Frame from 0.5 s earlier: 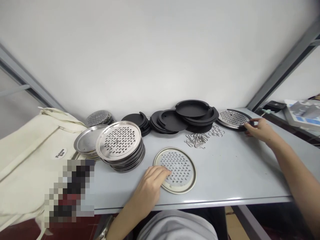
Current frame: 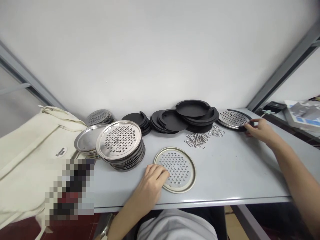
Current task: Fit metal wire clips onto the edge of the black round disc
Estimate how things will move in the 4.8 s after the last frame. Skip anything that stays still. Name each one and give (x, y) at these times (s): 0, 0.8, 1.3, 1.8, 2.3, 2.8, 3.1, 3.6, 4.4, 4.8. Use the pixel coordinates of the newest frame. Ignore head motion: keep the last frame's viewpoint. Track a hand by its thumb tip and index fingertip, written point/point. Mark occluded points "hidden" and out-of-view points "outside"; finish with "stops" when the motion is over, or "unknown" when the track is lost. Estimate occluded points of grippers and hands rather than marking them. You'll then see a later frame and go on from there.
gold-rimmed round metal tray: (174, 170) (172, 171) (173, 172) (173, 174) stops
grey perforated metal insert: (174, 169) (172, 170) (173, 171) (173, 174) stops
left hand: (159, 178)/(170, 180) (158, 173)/(163, 167) (159, 172)/(162, 167) (182, 204)/(166, 159) (180, 205)/(167, 159) (177, 204)/(165, 162) (177, 205)/(166, 164) (178, 205)/(165, 163) (180, 208)/(168, 164) (179, 203)/(168, 162)

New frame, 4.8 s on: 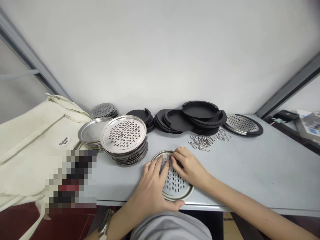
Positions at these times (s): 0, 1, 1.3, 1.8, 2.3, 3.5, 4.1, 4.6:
left hand: (179, 204)/(171, 162) (176, 196)/(165, 155) (177, 197)/(166, 157) (176, 197)/(166, 158) (178, 199)/(165, 158) (180, 198)/(165, 157) unknown
right hand: (172, 159)/(171, 161) (170, 167)/(167, 148) (171, 165)/(168, 149) (171, 164)/(169, 149) (172, 164)/(170, 148) (173, 163)/(170, 165) (173, 168)/(169, 171) (172, 168)/(172, 164)

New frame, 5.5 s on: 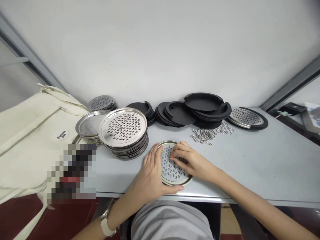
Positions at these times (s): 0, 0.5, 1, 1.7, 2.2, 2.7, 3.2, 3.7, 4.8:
left hand: (181, 188)/(163, 147) (180, 188)/(163, 147) (179, 188)/(163, 146) (178, 187)/(162, 145) (178, 188)/(160, 144) (179, 194)/(156, 142) (171, 186)/(165, 151) (172, 187)/(165, 153) (171, 182)/(169, 158)
right hand: (173, 159)/(170, 161) (173, 158)/(171, 159) (176, 183)/(178, 164) (176, 180)/(172, 159) (175, 181)/(168, 154) (184, 163)/(178, 134) (185, 148)/(178, 148) (190, 150)/(177, 148) (176, 176)/(172, 138)

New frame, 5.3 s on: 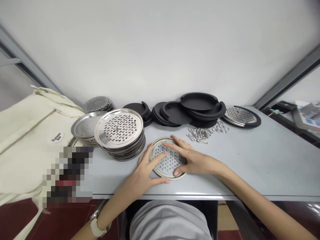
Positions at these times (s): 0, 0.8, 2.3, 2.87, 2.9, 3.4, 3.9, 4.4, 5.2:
gold-rimmed round metal tray: (169, 159) (169, 158) hidden (170, 158) (169, 159) (165, 162) (172, 165) stops
grey perforated metal insert: (169, 158) (168, 158) hidden (170, 158) (169, 158) (159, 160) hidden hidden hidden
shiny perforated metal lid: (119, 129) (119, 129) (119, 128) (142, 93) (147, 93) (182, 148) (172, 161) stops
left hand: (167, 180)/(163, 153) (167, 180)/(155, 144) unknown
right hand: (174, 176)/(165, 144) (175, 177)/(163, 166) (140, 135)/(141, 140) (174, 102)/(168, 104) (179, 101)/(174, 102) (198, 129)/(201, 135) (183, 142)/(181, 146) (180, 145)/(177, 144) (181, 141)/(179, 145)

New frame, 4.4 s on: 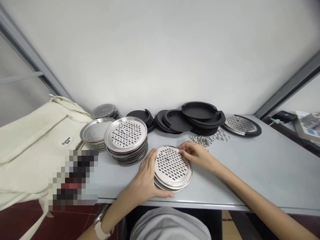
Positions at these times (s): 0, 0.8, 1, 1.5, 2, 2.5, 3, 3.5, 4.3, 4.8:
gold-rimmed round metal tray: (173, 171) (172, 170) (172, 170) (172, 170) (171, 170) (172, 171) (171, 170) (173, 169) (172, 159) (169, 163)
shiny perforated metal lid: (173, 166) (171, 167) (171, 167) (171, 168) (170, 168) (172, 167) (171, 167) (173, 167) (172, 160) (169, 161)
left hand: (172, 197)/(156, 150) (171, 197)/(153, 148) (169, 194)/(153, 148) (171, 194)/(158, 152) (171, 194)/(159, 153) (167, 180)/(159, 152) (167, 180)/(159, 153) (167, 178)/(158, 149) (164, 172)/(160, 174) (163, 169)/(162, 165)
right hand: (181, 152)/(179, 151) (182, 148)/(180, 152) (183, 148)/(180, 152) (179, 152)/(178, 151) (179, 165)/(176, 143) (179, 176)/(173, 143) (178, 176)/(171, 145) (181, 151)/(173, 143) (189, 150)/(183, 151) (179, 162)/(171, 148)

